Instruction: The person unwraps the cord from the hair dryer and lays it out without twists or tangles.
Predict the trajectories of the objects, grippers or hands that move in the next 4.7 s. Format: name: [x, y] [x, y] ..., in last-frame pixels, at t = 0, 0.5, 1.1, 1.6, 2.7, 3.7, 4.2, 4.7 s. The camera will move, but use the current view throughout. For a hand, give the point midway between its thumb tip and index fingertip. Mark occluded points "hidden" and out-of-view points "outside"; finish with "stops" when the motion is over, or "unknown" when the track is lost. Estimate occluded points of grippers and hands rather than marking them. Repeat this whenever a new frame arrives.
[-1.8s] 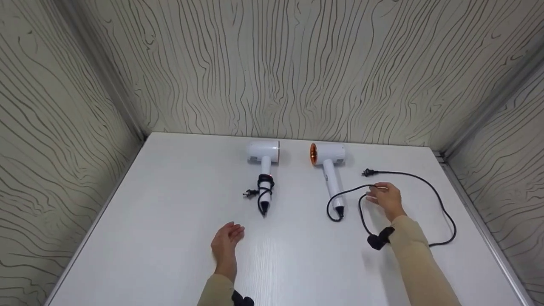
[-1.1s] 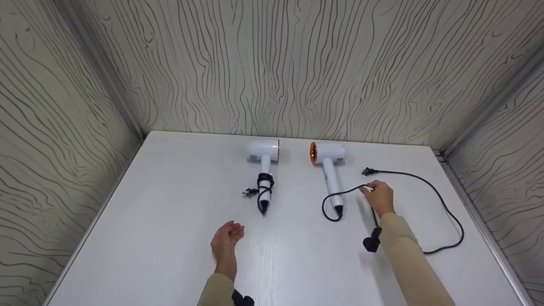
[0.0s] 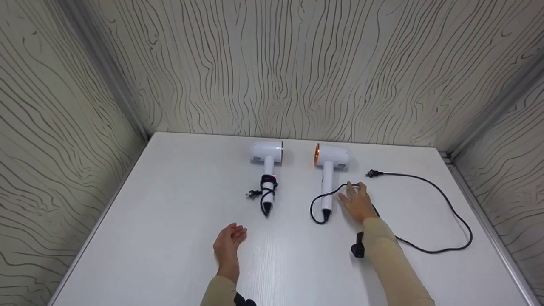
right hand: [350, 196] [353, 202] [326, 221] [327, 220] [353, 231] [354, 221] [350, 234] [349, 231]

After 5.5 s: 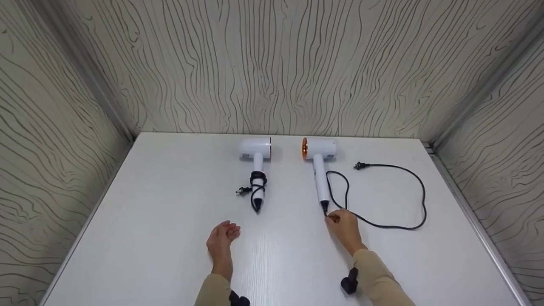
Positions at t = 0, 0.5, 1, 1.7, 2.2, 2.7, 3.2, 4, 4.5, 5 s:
left hand: [235, 230] [290, 235] [341, 237] [339, 239] [338, 239] [340, 237] [347, 235] [346, 234] [351, 233] [342, 229]
right hand: [334, 226] [349, 218] [354, 217] [369, 215] [389, 199] [406, 187] [407, 187] [374, 214] [369, 210] [358, 205]

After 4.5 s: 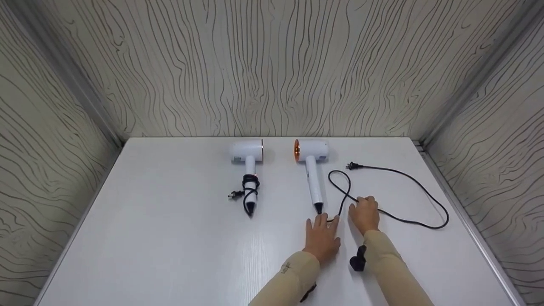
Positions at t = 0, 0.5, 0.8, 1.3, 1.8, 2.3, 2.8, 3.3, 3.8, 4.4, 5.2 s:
left hand: [344, 234] [336, 230] [318, 232] [282, 233] [254, 226] [244, 229] stops
right hand: [362, 210] [351, 205] [333, 204] [308, 206] [290, 208] [273, 207] [264, 207] [259, 210] [261, 215] [267, 218] [263, 206]

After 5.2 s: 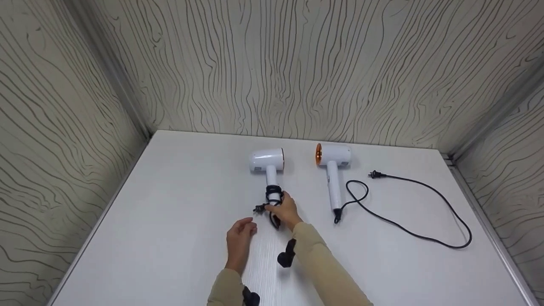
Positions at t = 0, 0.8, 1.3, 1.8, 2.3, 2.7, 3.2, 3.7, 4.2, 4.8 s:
white hair dryer with black cord: [271, 178] [273, 177] [279, 177] [281, 175] [282, 175] [279, 179] [278, 179] [274, 183] [269, 191] [265, 197]
left hand: [260, 228] [259, 228] [259, 228] [253, 222] [247, 217] [242, 212] [237, 200] [239, 196] [244, 198] [244, 204]
right hand: [281, 206] [284, 208] [293, 210] [297, 210] [302, 210] [305, 213] [309, 209] [308, 209] [304, 214] [302, 219]

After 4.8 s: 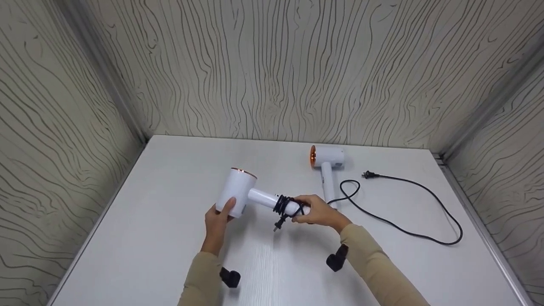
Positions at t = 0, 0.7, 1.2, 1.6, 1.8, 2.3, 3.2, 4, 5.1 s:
white hair dryer with black cord: [260, 198] [258, 201] [257, 204] [255, 203] [253, 200] [243, 183] [234, 177] [231, 177] [239, 181]
left hand: [240, 206] [236, 207] [235, 211] [233, 213] [232, 212] [220, 202] [209, 195] [205, 194] [213, 196]
right hand: [297, 219] [304, 216] [304, 206] [306, 201] [308, 204] [301, 223] [298, 227] [309, 206] [297, 199]

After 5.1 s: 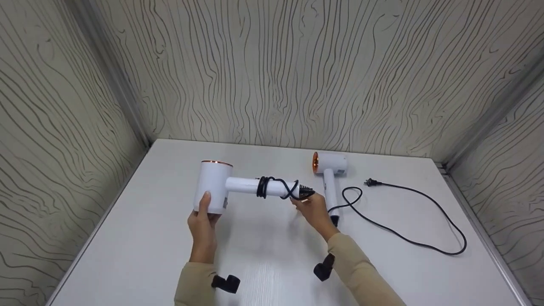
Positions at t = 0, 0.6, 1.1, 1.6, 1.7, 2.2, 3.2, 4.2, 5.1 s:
right hand: [299, 204] [305, 189] [314, 183] [314, 194] [313, 198] [308, 214] [306, 222] [310, 210] [314, 198]

